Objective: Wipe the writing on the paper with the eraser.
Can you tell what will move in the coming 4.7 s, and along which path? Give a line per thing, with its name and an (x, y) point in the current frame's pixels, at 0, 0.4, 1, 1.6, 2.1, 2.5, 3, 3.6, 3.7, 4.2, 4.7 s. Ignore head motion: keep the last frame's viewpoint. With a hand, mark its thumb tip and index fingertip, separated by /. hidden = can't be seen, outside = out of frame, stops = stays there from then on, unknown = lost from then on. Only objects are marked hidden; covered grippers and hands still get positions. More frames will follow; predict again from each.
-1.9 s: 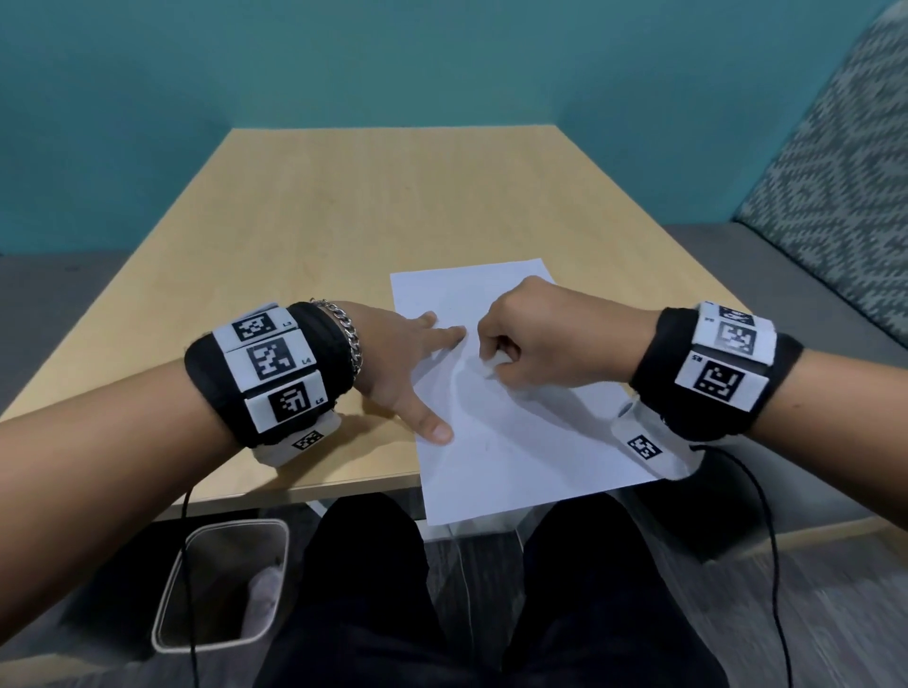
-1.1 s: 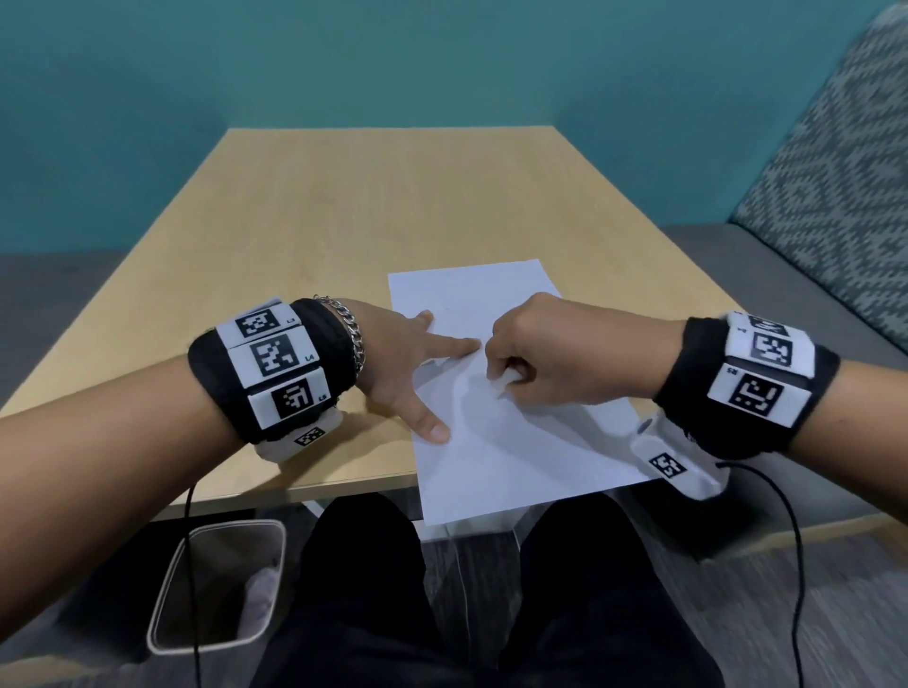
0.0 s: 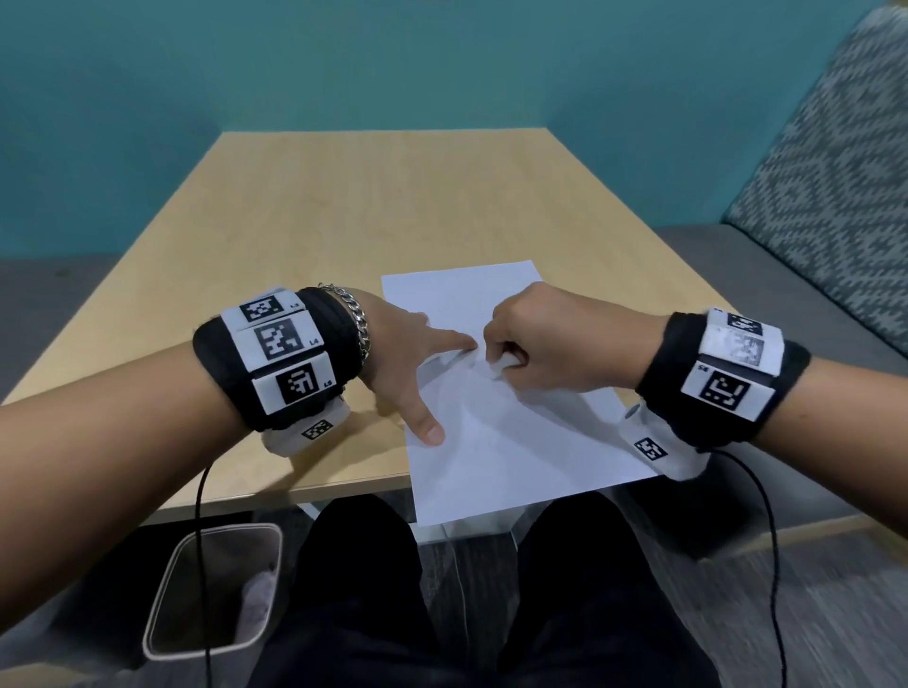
small white eraser: (501, 365) (503, 366) (488, 361) (492, 372) (497, 385) (495, 405) (505, 365) (509, 376) (513, 370) (503, 395) (491, 394)
left hand: (443, 446)/(470, 340) (436, 444)/(464, 333) (433, 444)/(462, 332) (460, 449)/(480, 337) stops
right hand: (515, 363)/(504, 371) (511, 367)/(496, 365) (497, 356)/(484, 356) (498, 371)/(482, 361) (507, 387)/(489, 382) (502, 411)/(488, 400) (513, 370)/(501, 363) (522, 381)/(508, 377) (525, 373)/(510, 372) (510, 396)/(493, 389) (502, 393)/(485, 386)

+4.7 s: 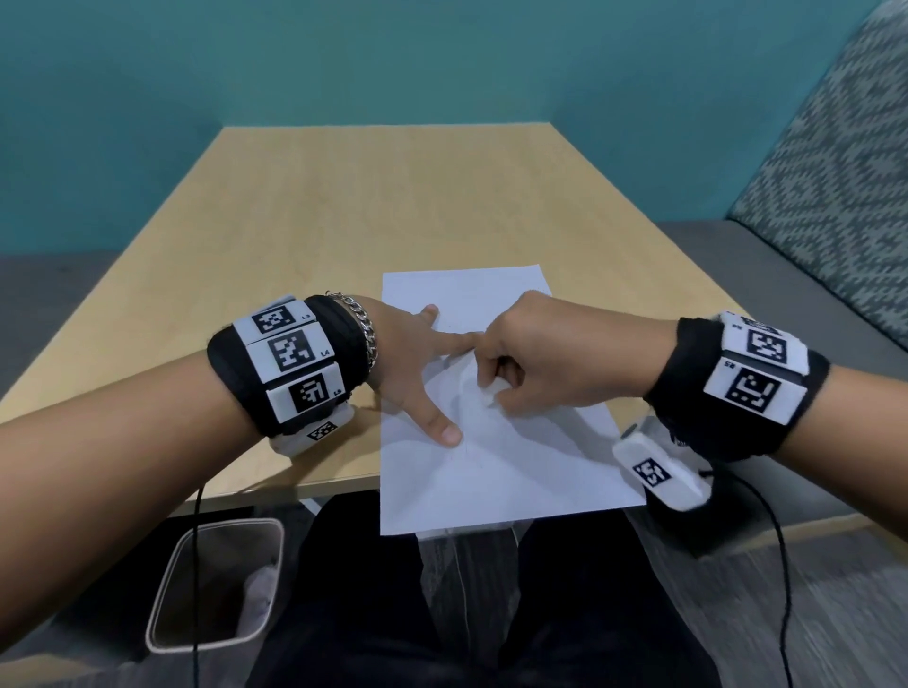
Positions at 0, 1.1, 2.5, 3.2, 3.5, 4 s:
small white eraser: (492, 390) (516, 381) (517, 372) (513, 374) (520, 383) (521, 387)
right hand: (503, 390)/(487, 382) (528, 386)/(520, 383) (530, 371)/(511, 364) (524, 376)/(513, 382) (531, 389)/(517, 386) (532, 386)/(523, 393)

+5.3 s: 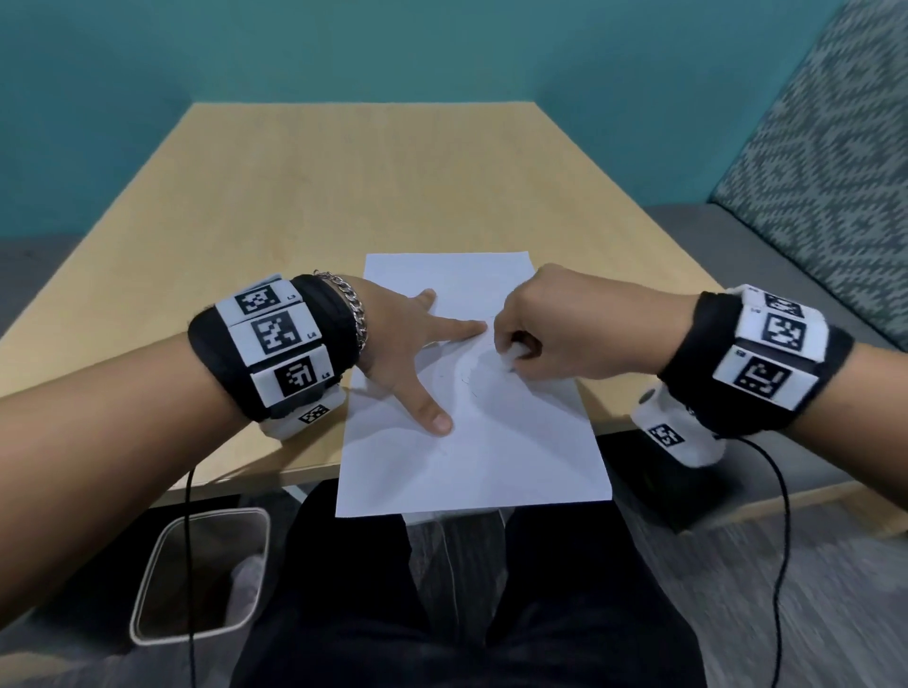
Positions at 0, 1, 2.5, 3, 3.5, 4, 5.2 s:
small white eraser: (512, 355) (530, 369) (526, 372) (529, 366) (513, 396) (547, 360) (582, 391)
left hand: (456, 435)/(483, 321) (477, 430)/(501, 317) (480, 434)/(510, 322) (480, 433)/(508, 321) (480, 435)/(510, 324) (483, 433)/(511, 322) (446, 410)/(452, 331)
right hand: (522, 358)/(514, 366) (534, 373)/(522, 362) (539, 377)/(528, 379) (540, 371)/(535, 370) (527, 405)/(531, 407) (562, 365)/(558, 369) (592, 406)/(572, 383)

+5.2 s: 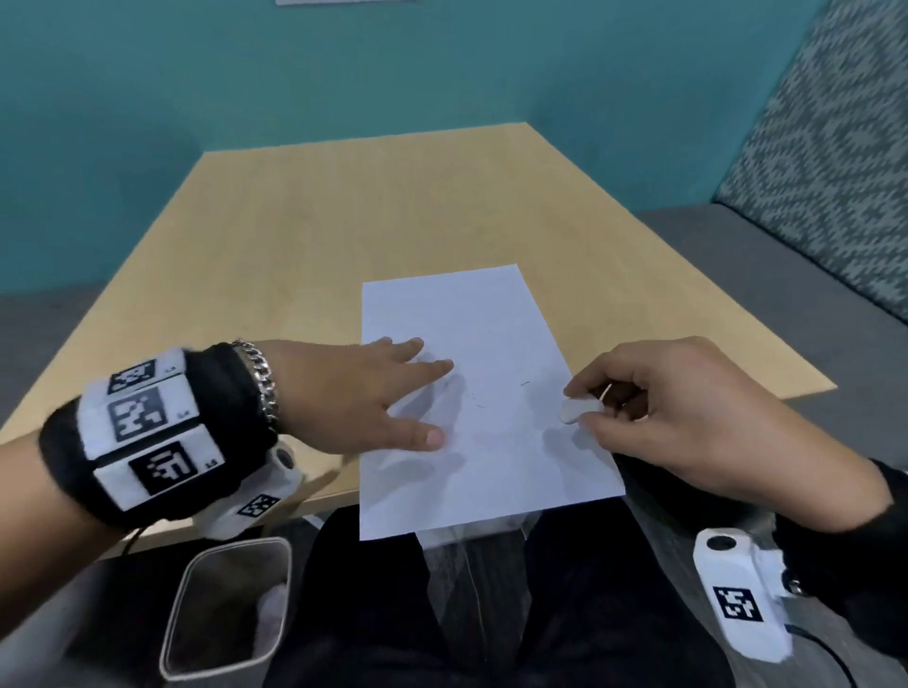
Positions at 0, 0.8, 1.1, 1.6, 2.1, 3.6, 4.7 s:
white sheet of paper: (467, 383) (473, 366) stops
small white eraser: (579, 409) (432, 399) (450, 394) (451, 431) (462, 392) (474, 407) (489, 393)
left hand: (444, 435)/(449, 355) (413, 473)/(425, 383) (409, 473)/(431, 364) (413, 476)/(432, 364) (413, 474)/(431, 358) (413, 474)/(431, 357) (433, 467)/(456, 349)
right hand: (589, 423)/(568, 400) (437, 400)/(426, 392) (454, 400)/(444, 394) (458, 435)/(446, 433) (466, 396)/(462, 395) (473, 417)/(462, 407) (496, 395)/(487, 392)

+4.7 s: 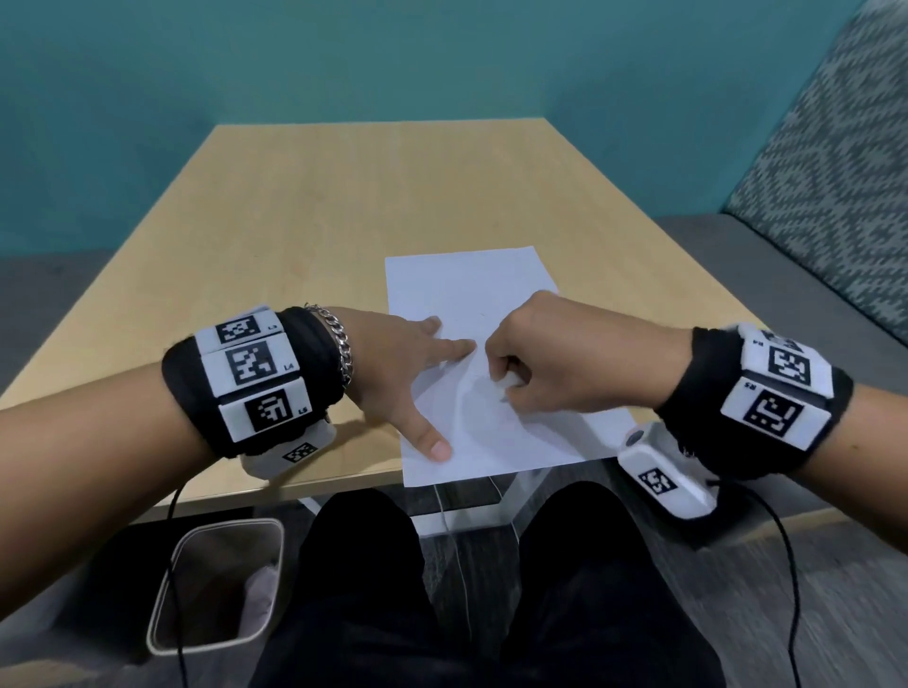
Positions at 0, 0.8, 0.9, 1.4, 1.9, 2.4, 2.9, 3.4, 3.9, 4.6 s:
small white eraser: (506, 384) (473, 383) (483, 360) (501, 424) (515, 390) (499, 397) (530, 370) (535, 389) (538, 382) (536, 393)
left hand: (447, 455)/(471, 340) (443, 458)/(468, 338) (448, 459)/(465, 332) (454, 461)/(477, 337) (446, 459)/(472, 338) (465, 454)/(488, 351) (468, 451)/(493, 335) (465, 453)/(492, 338) (501, 458)/(519, 350) (498, 458)/(519, 344)
right hand: (513, 387)/(503, 384) (483, 382)/(466, 379) (490, 363)/(475, 362) (509, 427)/(500, 426) (526, 389)/(521, 392) (510, 401)/(494, 395) (544, 369)/(539, 375) (544, 392)/(536, 393) (543, 391)/(535, 383) (545, 394)/(533, 392)

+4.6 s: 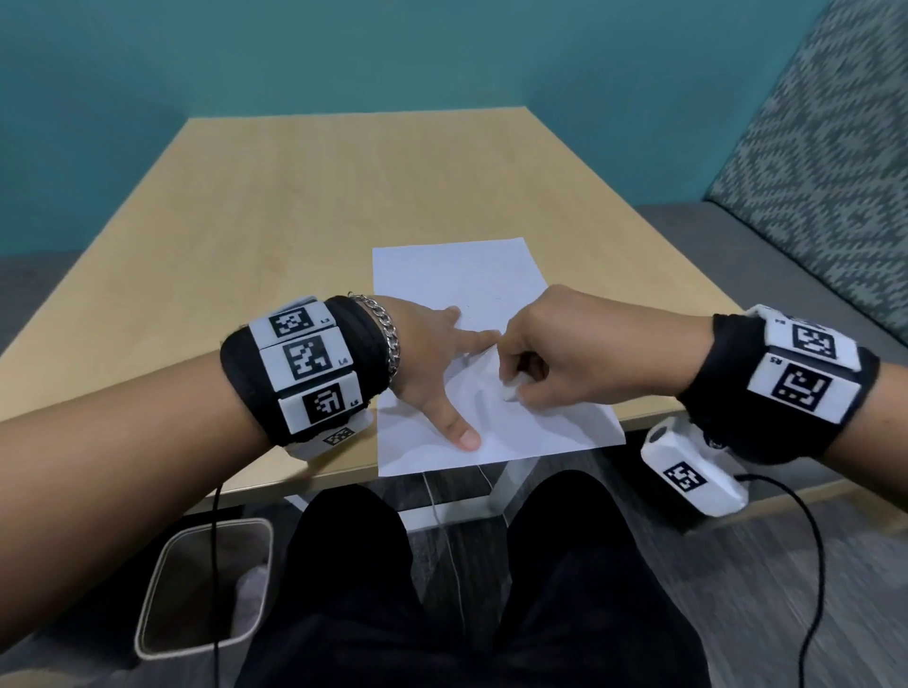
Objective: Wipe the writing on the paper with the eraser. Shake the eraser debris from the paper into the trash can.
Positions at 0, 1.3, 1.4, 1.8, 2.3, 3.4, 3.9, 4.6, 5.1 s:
small white eraser: (515, 384) (534, 393) (550, 363) (544, 370) (530, 368) (632, 326) (626, 333) (620, 341) (620, 341)
left hand: (478, 450)/(499, 335) (495, 436)/(524, 339) (495, 436)/(521, 332) (492, 437)/(522, 334) (496, 436)/(514, 328) (439, 324)/(438, 270) (427, 259)/(425, 225) (423, 274)/(409, 246) (394, 252)/(401, 242)
right hand: (524, 385)/(513, 383) (549, 397)/(542, 396) (565, 365)/(563, 369) (555, 374)/(554, 376) (538, 372)/(543, 372) (620, 329)/(631, 327) (607, 367)/(592, 345) (543, 463)/(509, 443) (561, 447)/(535, 429)

